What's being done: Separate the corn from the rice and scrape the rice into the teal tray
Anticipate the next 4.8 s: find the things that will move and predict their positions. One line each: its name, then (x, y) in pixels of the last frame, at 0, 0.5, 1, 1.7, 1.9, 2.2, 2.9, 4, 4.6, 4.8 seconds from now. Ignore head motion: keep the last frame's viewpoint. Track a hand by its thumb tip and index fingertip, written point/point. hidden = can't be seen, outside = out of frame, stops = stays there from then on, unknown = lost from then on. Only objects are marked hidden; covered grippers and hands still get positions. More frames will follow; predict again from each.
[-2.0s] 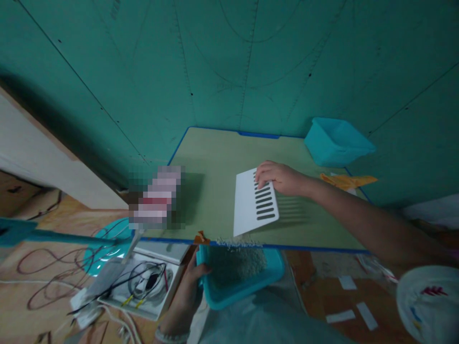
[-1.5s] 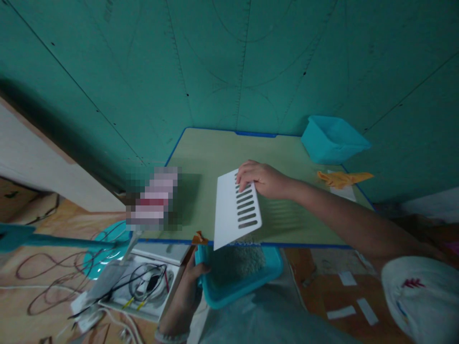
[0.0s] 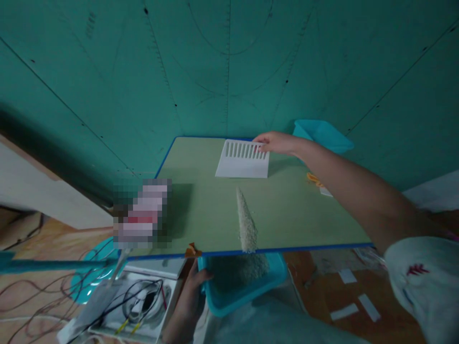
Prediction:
white slotted scraper: (243, 160) (243, 185) (245, 204) (247, 223) (247, 227) (249, 238) (250, 214) (309, 210) (338, 211) (316, 204)
teal tray for rice: (242, 279) (243, 280) (247, 277) (249, 278) (248, 279) (249, 281) (245, 280) hidden (215, 210) (218, 186)
pile of white rice: (246, 225) (246, 226) (245, 234) (253, 256) (255, 266) (257, 272) (253, 270) hidden (232, 207) (231, 185)
right hand: (257, 152)/(249, 151) (253, 174)/(246, 176) (260, 192)/(247, 193) (262, 208)/(249, 209) (265, 209)/(250, 212) (268, 220)/(252, 218) (267, 199)/(253, 195) (335, 223)/(331, 216) (359, 220)/(355, 212) (344, 216)/(337, 209)

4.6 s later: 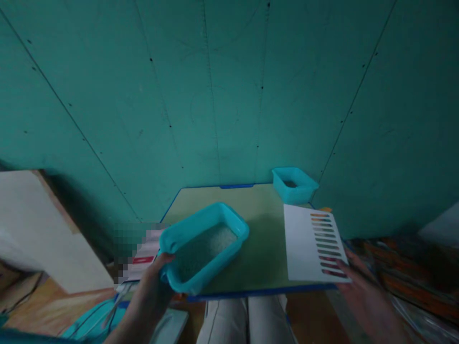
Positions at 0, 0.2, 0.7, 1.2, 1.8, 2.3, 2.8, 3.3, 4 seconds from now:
white slotted scraper: (314, 245) (294, 238) (291, 242) (284, 245) (283, 239) (284, 238) (355, 262) (343, 254) (344, 264)
teal tray for rice: (204, 246) (208, 225) (217, 225) (225, 217) (258, 182) (260, 177) stops
pile of white rice: (219, 244) (219, 224) (225, 227) (230, 220) (259, 182) (261, 177) stops
orange cloth pouch: (326, 210) (326, 210) (326, 210) (326, 210) (326, 210) (326, 210) (326, 210) (312, 204) (269, 204)
folded white tissue: (314, 222) (314, 222) (314, 222) (314, 222) (314, 222) (314, 222) (314, 222) (314, 222) (305, 213)
left hand: (183, 248)/(186, 240) (191, 233)/(189, 225) (188, 240)/(184, 222) (208, 238)/(206, 211) (256, 191)/(248, 177) (262, 186)/(249, 168) (292, 214)/(295, 199) (301, 205)/(298, 205) (258, 209)/(255, 211)
right hand: (326, 252)/(327, 245) (312, 248)/(310, 242) (305, 247)/(303, 244) (304, 244)/(299, 244) (305, 241)/(294, 241) (307, 237)/(299, 239) (389, 270)/(383, 268) (366, 252)/(362, 244) (302, 215)/(304, 212)

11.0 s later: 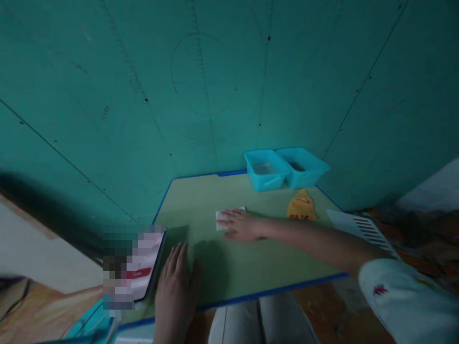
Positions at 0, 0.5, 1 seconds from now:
folded white tissue: (229, 218) (232, 218) (261, 222)
left hand: (193, 258)/(186, 244) (195, 246)/(186, 229) (201, 245)/(195, 235)
right hand: (223, 237)/(217, 222) (225, 242)/(218, 223) (257, 245)/(247, 226)

